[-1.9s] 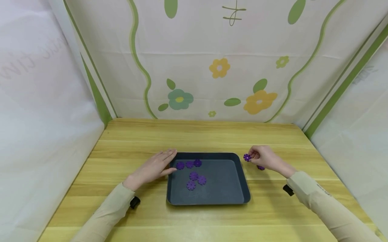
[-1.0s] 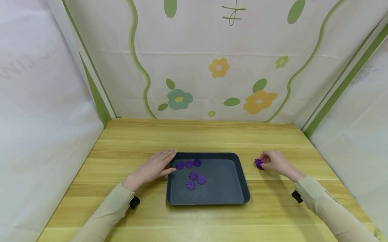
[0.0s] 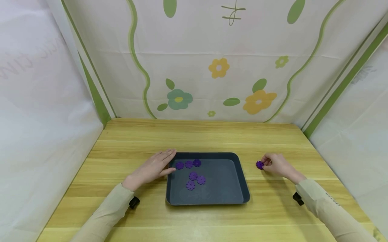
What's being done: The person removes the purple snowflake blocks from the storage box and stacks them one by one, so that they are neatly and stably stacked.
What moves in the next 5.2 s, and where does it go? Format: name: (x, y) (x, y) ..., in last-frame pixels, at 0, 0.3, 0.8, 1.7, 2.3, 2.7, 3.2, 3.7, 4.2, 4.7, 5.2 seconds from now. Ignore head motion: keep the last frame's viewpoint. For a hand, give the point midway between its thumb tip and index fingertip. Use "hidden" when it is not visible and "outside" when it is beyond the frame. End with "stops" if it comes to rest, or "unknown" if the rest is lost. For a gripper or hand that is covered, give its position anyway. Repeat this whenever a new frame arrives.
right hand: (264, 168) (265, 168) (265, 168) (265, 169) (262, 164) (253, 162) (242, 161) (231, 163) (223, 167) (215, 169) (207, 175)

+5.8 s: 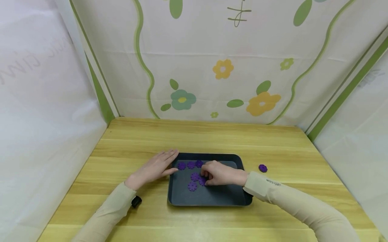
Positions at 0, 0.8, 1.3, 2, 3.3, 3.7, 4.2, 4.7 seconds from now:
purple snowflake block: (203, 181) (203, 181) (203, 181) (212, 177) (240, 165) (248, 165) (255, 164) (262, 165)
right hand: (203, 182) (204, 183) (204, 183) (213, 179) (244, 168) (251, 168) (258, 167) (265, 168)

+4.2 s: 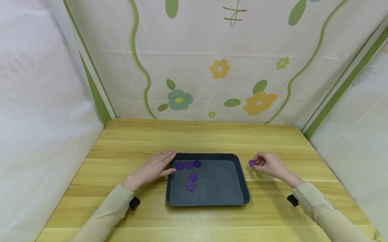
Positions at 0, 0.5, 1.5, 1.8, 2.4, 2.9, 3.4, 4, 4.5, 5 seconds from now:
purple snowflake block: (252, 163) (260, 164) stops
right hand: (256, 166) (262, 166) (264, 169) (263, 169) (263, 169) (264, 166) (256, 160) (238, 159) (223, 160) (210, 163)

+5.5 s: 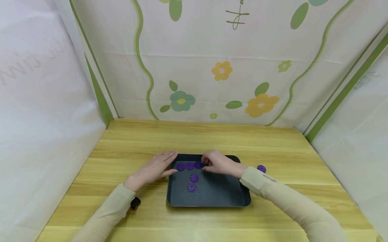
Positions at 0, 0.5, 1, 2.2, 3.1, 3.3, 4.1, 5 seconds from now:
dark purple snowflake block: (198, 165) (198, 165) (198, 165) (200, 167) (201, 168) (204, 166) (222, 162) (240, 160)
right hand: (203, 167) (200, 168) (199, 169) (199, 169) (201, 169) (204, 168) (223, 165) (243, 163)

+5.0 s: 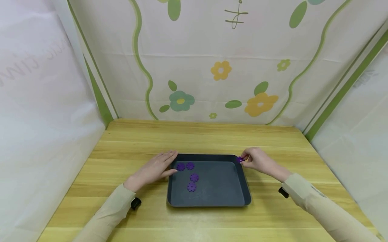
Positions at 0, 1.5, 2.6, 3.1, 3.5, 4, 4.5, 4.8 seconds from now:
dark purple snowflake block: (239, 159) (261, 167) stops
right hand: (243, 163) (264, 169) (264, 170) (261, 165) (252, 162) (239, 161) (226, 163) (219, 166)

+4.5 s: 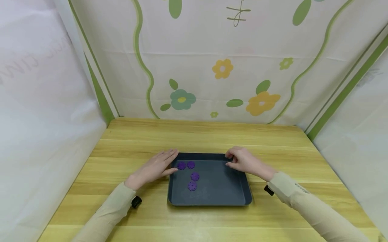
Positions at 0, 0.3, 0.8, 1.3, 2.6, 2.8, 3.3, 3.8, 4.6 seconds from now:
purple snowflake block: (195, 177) (195, 177) (195, 177) (195, 177) (195, 177) (195, 177) (195, 177) (197, 176) (213, 172)
right hand: (227, 162) (220, 165) (208, 172) (200, 176) (195, 178) (195, 178) (195, 179) (198, 177) (214, 173)

